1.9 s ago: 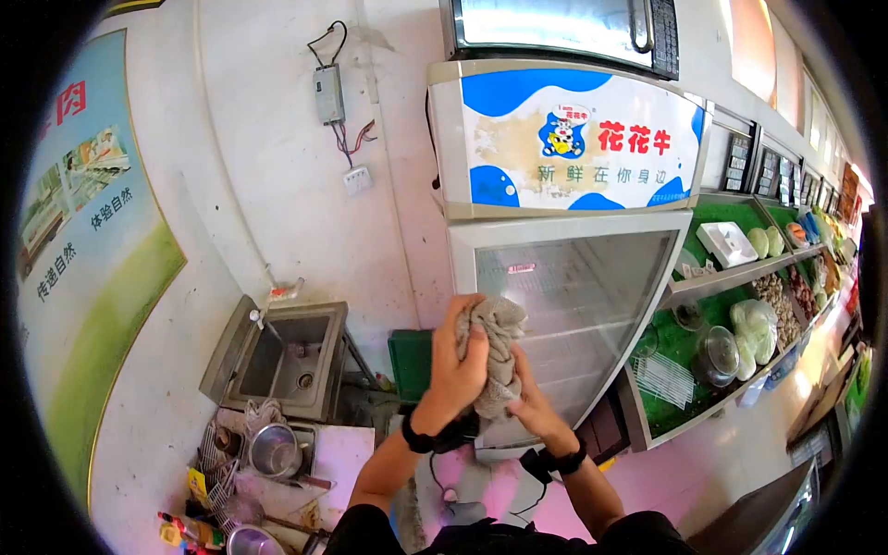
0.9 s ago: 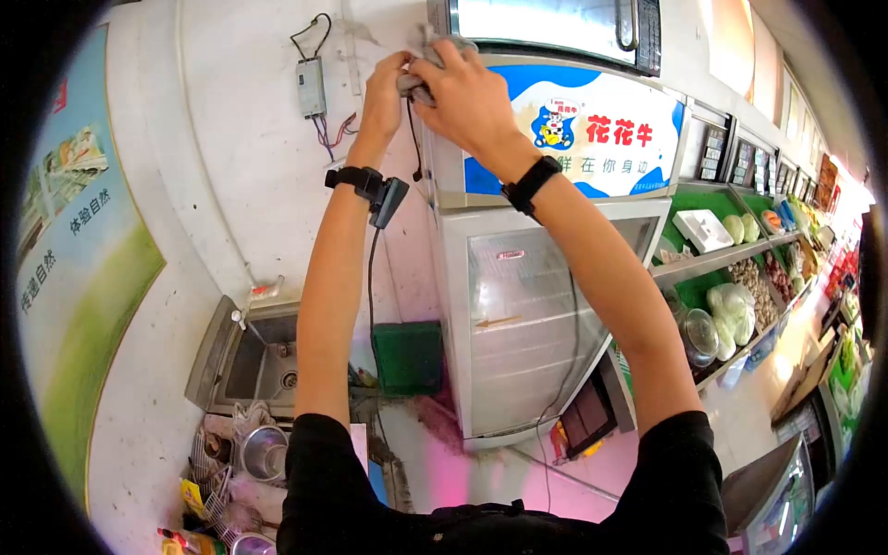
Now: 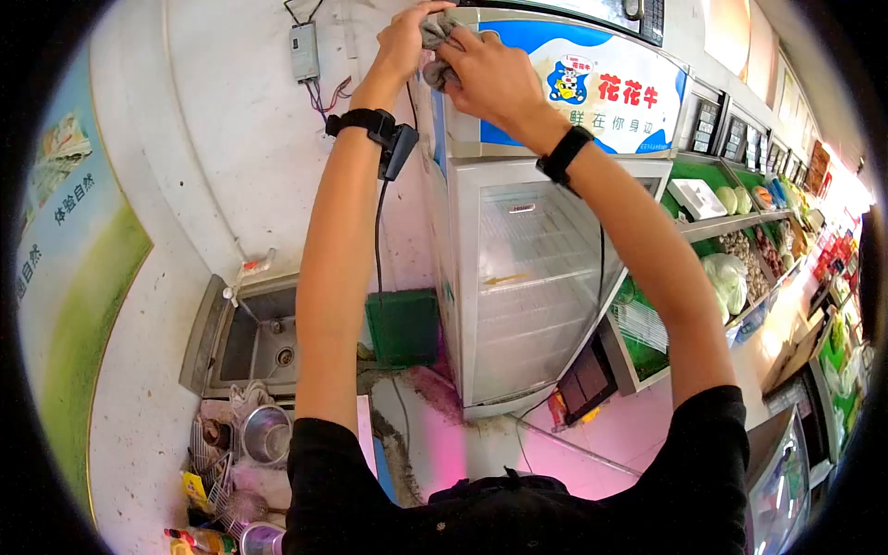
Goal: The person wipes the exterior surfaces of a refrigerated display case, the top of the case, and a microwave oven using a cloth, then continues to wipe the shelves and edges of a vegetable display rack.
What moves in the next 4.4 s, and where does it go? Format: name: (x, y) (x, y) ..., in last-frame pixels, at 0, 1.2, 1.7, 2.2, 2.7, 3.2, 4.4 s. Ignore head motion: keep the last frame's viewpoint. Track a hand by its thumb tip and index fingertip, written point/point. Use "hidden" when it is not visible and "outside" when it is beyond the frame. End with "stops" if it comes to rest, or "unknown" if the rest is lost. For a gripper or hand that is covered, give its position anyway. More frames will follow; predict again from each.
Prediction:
gray cleaning cloth: (440, 49) (477, 59) (568, 125) (693, 87) (657, 32) (614, 10) (573, 118)
left hand: (413, 4)/outside (449, 7)/(455, 2) (455, 28)/(447, 5) (509, 192)/(510, 188) (610, 287)/(598, 268) (652, 283)/(646, 267) (528, 152)/(503, 117)
right hand: (450, 70)/(448, 52) (483, 96)/(485, 69) (572, 149)/(575, 124) (686, 94)/(694, 80) (665, 50)/(664, 34) (622, 30)/(620, 10) (582, 162)/(589, 86)

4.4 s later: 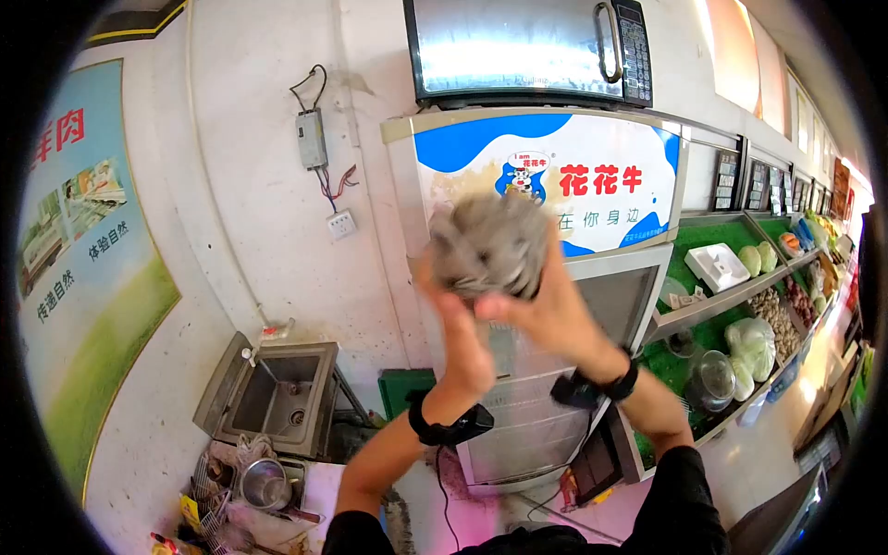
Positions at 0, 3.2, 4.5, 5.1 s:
gray cleaning cloth: (488, 247) (452, 84) (532, 1) (575, 12)
left hand: (434, 293)/(428, 246) outside unknown
right hand: (472, 312)/(512, 202) (452, 68)/(405, 66) (529, 1)/outside outside

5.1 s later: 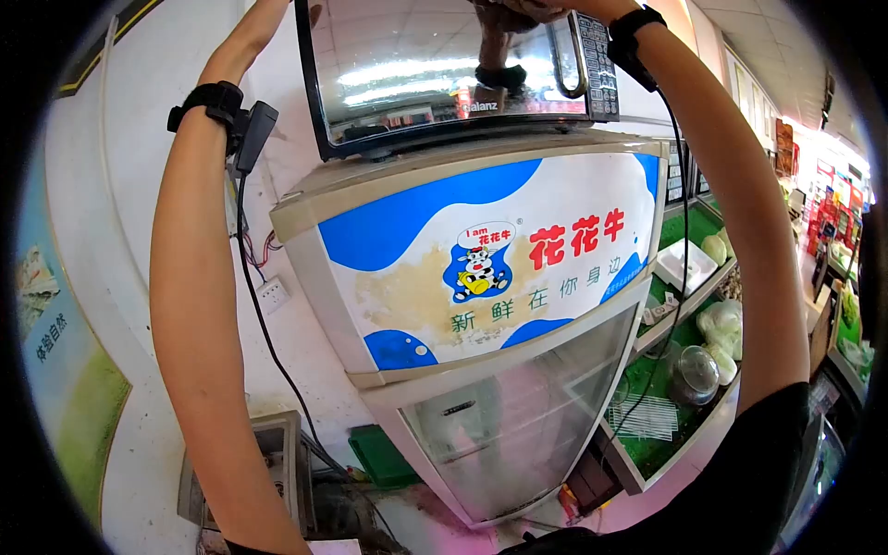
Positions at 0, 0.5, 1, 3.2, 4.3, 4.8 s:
gray cleaning cloth: (527, 11) (556, 97) (594, 40) hidden hidden (617, 22)
right hand: outside (580, 89)/(534, 43) (585, 22)/outside unknown

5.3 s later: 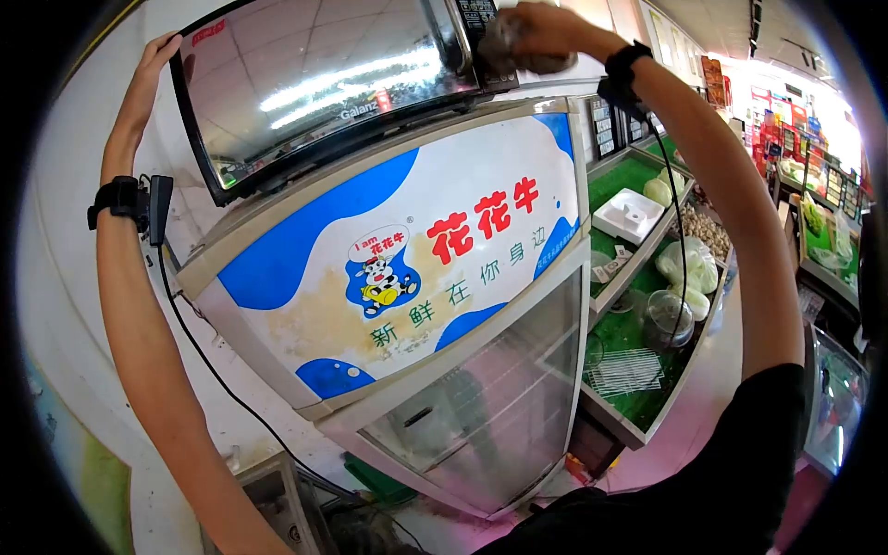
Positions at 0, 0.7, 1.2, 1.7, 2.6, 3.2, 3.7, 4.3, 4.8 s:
gray cleaning cloth: (524, 44) (499, 66) (446, 94) (429, 84) (469, 537) (559, 475) (452, 437) (512, 514) (411, 470)
left hand: (176, 35)/(177, 28) (178, 46)/(174, 34) (187, 34)/(184, 30) (163, 47)/(168, 48) (460, 532)/(460, 524) (493, 541)/(501, 512) outside (489, 528)/(495, 518) (433, 469)/(409, 477)
right hand: (509, 42)/(494, 6) (515, 70)/(490, 50) (456, 89)/(436, 80) (433, 84)/(407, 74) (476, 549)/(451, 511) (568, 460)/(549, 458) (457, 447)/(451, 432) (570, 471)/(551, 445) (591, 256)/(576, 253)

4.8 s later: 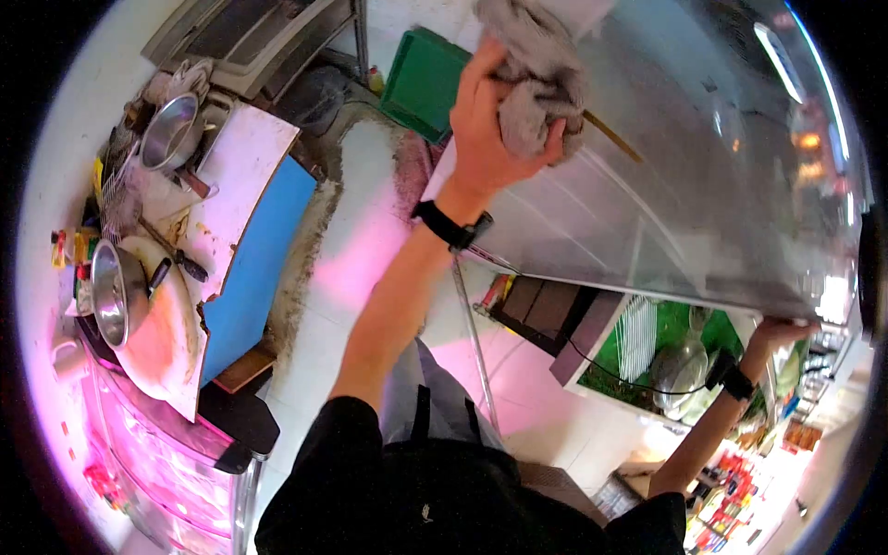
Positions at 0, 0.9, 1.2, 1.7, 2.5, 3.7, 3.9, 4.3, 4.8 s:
gray cleaning cloth: (537, 72) (448, 180) (422, 222) (453, 316) (638, 328) (525, 264) (577, 280) (515, 233) (521, 211)
left hand: (552, 117)/(521, 72) (494, 192)/(486, 170) (408, 211)/(406, 217) (428, 303)/(441, 298) (356, 305)/(353, 297) (372, 327)/(370, 320) (369, 323)/(367, 316) (370, 320)/(371, 312) (346, 312)/(347, 305)
right hand: (818, 326)/(808, 294) (818, 324)/(808, 289) (804, 331)/(804, 311) (476, 325)/(459, 313) (625, 333)/(653, 331) (542, 270)/(537, 268) (597, 288)/(595, 280) (519, 236)/(534, 242) (501, 200)/(532, 213)

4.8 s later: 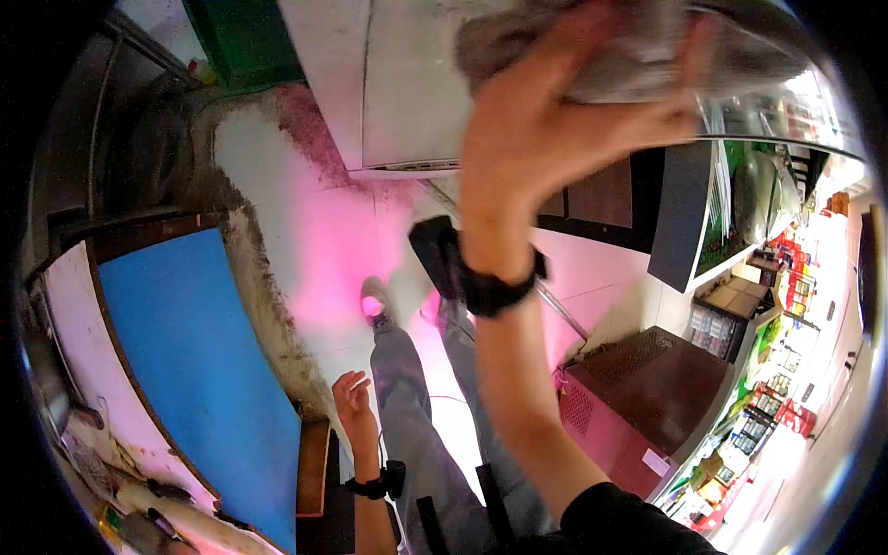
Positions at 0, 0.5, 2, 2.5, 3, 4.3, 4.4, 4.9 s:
gray cleaning cloth: (624, 53) (572, 42) (599, 276) (675, 195) (722, 186) (694, 294) (715, 316) (755, 333)
left hand: (358, 383)/(352, 370) (355, 380)/(349, 367) (605, 295)/(581, 260) (686, 214)/(660, 198) (722, 204)/(719, 174) (677, 297)/(671, 279) (706, 304)/(696, 289) (770, 308)/(752, 313)
right hand: (555, 39)/(646, 52) outside (606, 318)/(589, 284) (650, 357)/(646, 346) (623, 366)/(617, 360) (715, 313)/(711, 295) (733, 325)/(729, 293) (756, 332)/(753, 308)

